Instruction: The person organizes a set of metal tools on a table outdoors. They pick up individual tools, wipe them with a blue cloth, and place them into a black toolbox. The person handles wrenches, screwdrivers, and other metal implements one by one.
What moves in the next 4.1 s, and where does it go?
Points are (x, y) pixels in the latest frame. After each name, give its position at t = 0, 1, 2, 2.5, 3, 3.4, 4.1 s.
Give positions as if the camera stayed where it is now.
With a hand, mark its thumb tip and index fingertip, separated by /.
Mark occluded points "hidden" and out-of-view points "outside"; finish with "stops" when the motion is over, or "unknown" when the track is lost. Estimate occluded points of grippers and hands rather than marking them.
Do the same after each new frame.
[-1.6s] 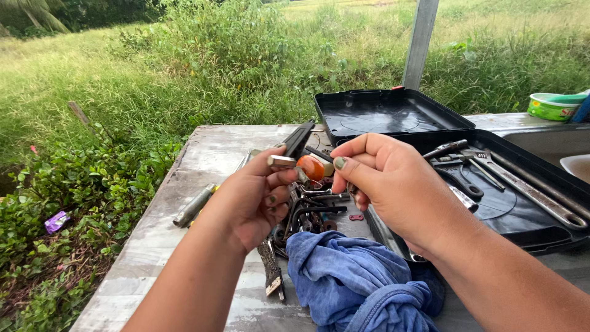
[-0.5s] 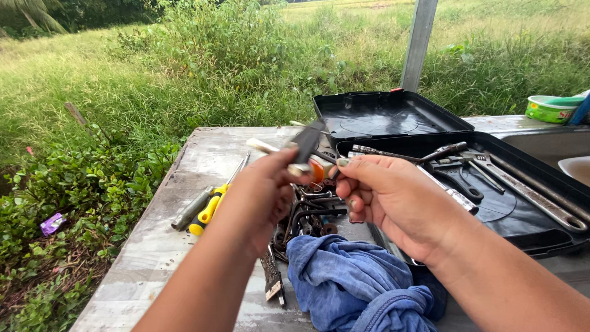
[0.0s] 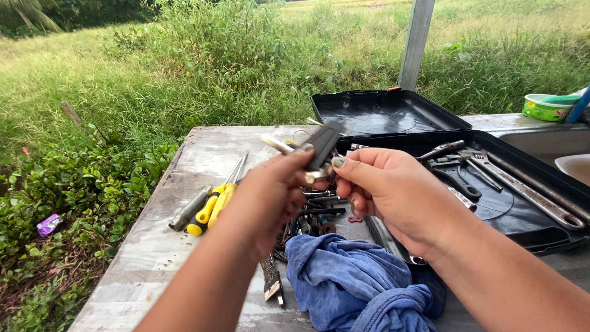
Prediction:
black hex key holder with keys: (321, 147) (300, 140) (333, 151) (331, 156) (288, 156) (277, 159) (262, 189)
dark hex key: (336, 157) (334, 153) (329, 143) (320, 145) (278, 146) (266, 150) hidden
left hand: (305, 152)/(300, 171) (286, 145)/(292, 169) (317, 159)/(315, 172) (314, 163)/(321, 171) (276, 161)/(274, 175) (262, 164)/(258, 176) (253, 198)/(256, 209)
right hand: (340, 166)/(336, 179) (366, 166)/(360, 181) (356, 160)/(355, 175) (356, 162)/(348, 179) (361, 142)/(371, 174) (352, 138)/(358, 147) (298, 206)/(299, 198)

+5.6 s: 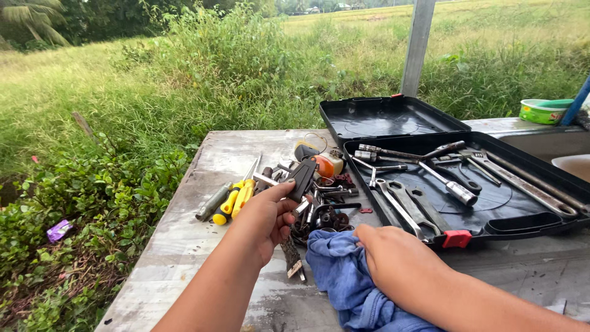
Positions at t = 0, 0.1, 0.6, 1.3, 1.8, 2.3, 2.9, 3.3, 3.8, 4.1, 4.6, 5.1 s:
black hex key holder with keys: (301, 179) (296, 178) (315, 194) (322, 174) (335, 168) (334, 168) (340, 169) (334, 162) (346, 163) (343, 167) (333, 164) (337, 170)
blue cloth: (360, 281) (357, 279) (381, 280) stops
black hex key: hidden hidden hidden (380, 181) (348, 179) (373, 175) (360, 183) (353, 182) (357, 185) (329, 205) (342, 205) (351, 188)
left hand: (290, 184)/(295, 201) (285, 184)/(295, 201) (303, 200)/(308, 207) (311, 183)/(320, 197) (319, 183)/(329, 194) (317, 176)/(325, 189) (329, 179)/(336, 194) (318, 172)/(328, 185) (329, 172)/(336, 186) (326, 175)/(328, 191) (319, 173)/(321, 191) (322, 181)/(324, 200)
right hand: (366, 248)/(361, 241) (360, 247)/(358, 233) (388, 267)/(371, 248) (409, 195)/(397, 191) (347, 189)/(342, 192) (363, 188)/(362, 177) (363, 190)/(355, 179) (373, 193)/(362, 192) (377, 188)/(367, 189) (350, 216)/(348, 206) (366, 195)/(357, 201) (369, 183)/(359, 189)

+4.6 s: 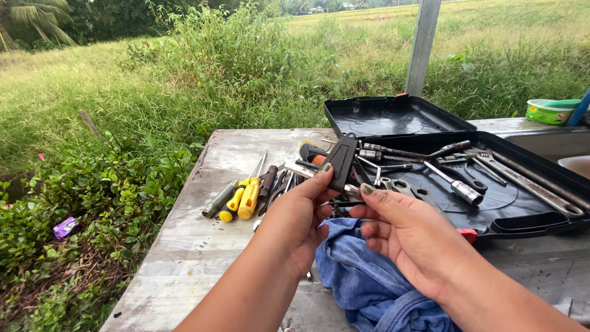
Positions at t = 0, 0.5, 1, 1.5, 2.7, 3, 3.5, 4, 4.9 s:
black hex key holder with keys: (340, 162) (344, 168) (259, 181) (273, 172) (316, 161) (321, 166) (336, 168) (336, 171) (261, 174)
black hex key: (348, 203) (357, 186) hidden hidden hidden hidden hidden hidden hidden
thin dark hex key: hidden hidden hidden hidden (342, 161) (352, 166) (349, 164) (352, 170) hidden
left hand: (326, 171)/(328, 188) (329, 179)/(331, 198) (246, 185)/(247, 201) (260, 176)/(263, 191) (301, 166)/(307, 179) (305, 172)/(308, 184) (319, 170)/(321, 184) (319, 176)/(319, 189) (246, 180)/(249, 192)
right hand: (372, 192)/(363, 199) (375, 181)/(365, 187) (359, 192)/(357, 194) (352, 195)/(352, 195) (359, 168)/(356, 180) (360, 161)/(351, 173) (357, 172)/(352, 173) (365, 179)/(356, 172) (361, 193)/(364, 195)

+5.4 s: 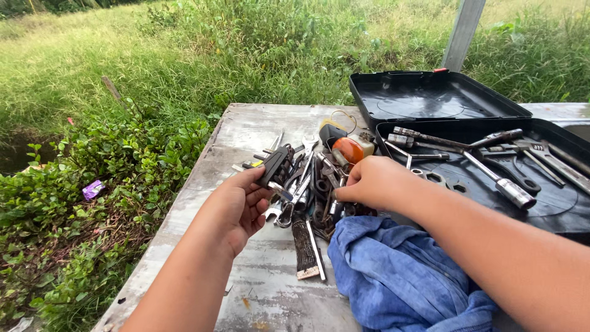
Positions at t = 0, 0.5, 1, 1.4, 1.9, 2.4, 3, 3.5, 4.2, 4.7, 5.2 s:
black hex key holder with keys: (273, 166) (281, 161) (282, 152) (302, 148) (340, 163) (323, 166) (271, 162) (267, 163) (276, 166) (308, 161) (302, 163)
blue cloth: (407, 277) (407, 277) (407, 277) (407, 277) (407, 277) (407, 277) (407, 277) (407, 277) (407, 287) (444, 313) (424, 273)
large black hex key: (337, 196) (316, 181) (339, 167) hidden hidden hidden hidden hidden hidden hidden hidden
left hand: (259, 168)/(261, 184) (267, 165)/(270, 181) (267, 156)/(274, 174) (286, 154)/(292, 170) (322, 165)/(322, 181) (304, 167)/(302, 183) (254, 165)/(258, 174) (252, 166)/(255, 177) (261, 170)/(264, 180) (294, 162)/(291, 179) (286, 165)/(286, 182)
right hand: (341, 198)/(355, 199) (314, 192)/(328, 191) (370, 186)/(374, 191) (369, 202)/(375, 199) (358, 192)/(366, 188) (370, 188)/(369, 186) (377, 198)/(360, 193) (342, 188)/(336, 172) (378, 274)/(359, 247) (415, 278)/(398, 274) (421, 195)/(413, 188)

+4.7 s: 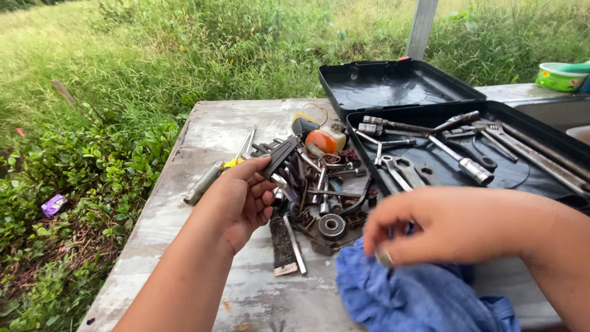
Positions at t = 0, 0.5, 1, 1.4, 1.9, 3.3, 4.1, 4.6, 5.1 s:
black hex key holder with keys: (278, 156) (272, 159) (264, 157) (262, 152) (266, 148) (275, 149) (304, 142) (310, 140) (304, 136)
blue cloth: (415, 293) (398, 249) stops
small silver hex key: hidden hidden hidden hidden hidden (332, 161) (331, 126) (340, 122) (334, 125)
left hand: (264, 158)/(262, 176) (257, 162)/(258, 179) (249, 161)/(252, 176) (248, 154)/(249, 169) (252, 151)/(253, 165) (259, 154)/(265, 168) (288, 147)/(294, 162) (297, 149)/(302, 162) (289, 143)/(292, 159)
right hand: (385, 263)/(370, 261) (390, 182)/(383, 176) (351, 185)/(326, 173) (338, 187)/(320, 171) (354, 203)/(344, 198) (339, 170)/(339, 175) (344, 130)/(337, 130) (351, 127)/(347, 120) (353, 121)/(340, 126)

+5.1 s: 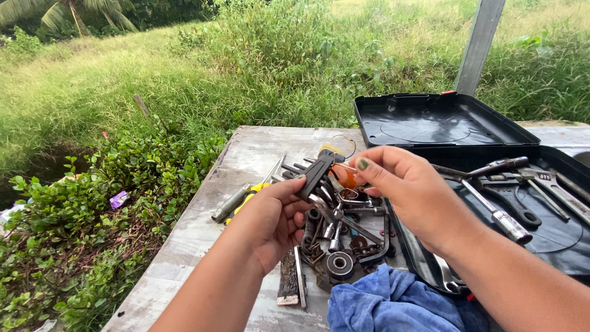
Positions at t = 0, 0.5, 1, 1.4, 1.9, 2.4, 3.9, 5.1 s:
black hex key holder with keys: (316, 173) (328, 180) (330, 179) (332, 177) (331, 175) (334, 180) (332, 174) (330, 191)
small silver hex key: (345, 167) (354, 172) (357, 166) (355, 160) (352, 174) (361, 170) (355, 165) (351, 201)
left hand: (301, 179)/(302, 195) (311, 186)/(310, 197) (312, 183)/(311, 197) (315, 182)/(316, 193) (312, 181)/(314, 191) (317, 184)/(315, 197) (323, 180)/(328, 188) (317, 197)/(321, 212)
right hand: (363, 165)/(352, 167) (362, 179)/(354, 184) (366, 167)/(359, 171) (363, 164)/(354, 174) (364, 178)/(349, 181) (375, 169)/(365, 164) (366, 166)/(361, 174) (357, 195)/(355, 190)

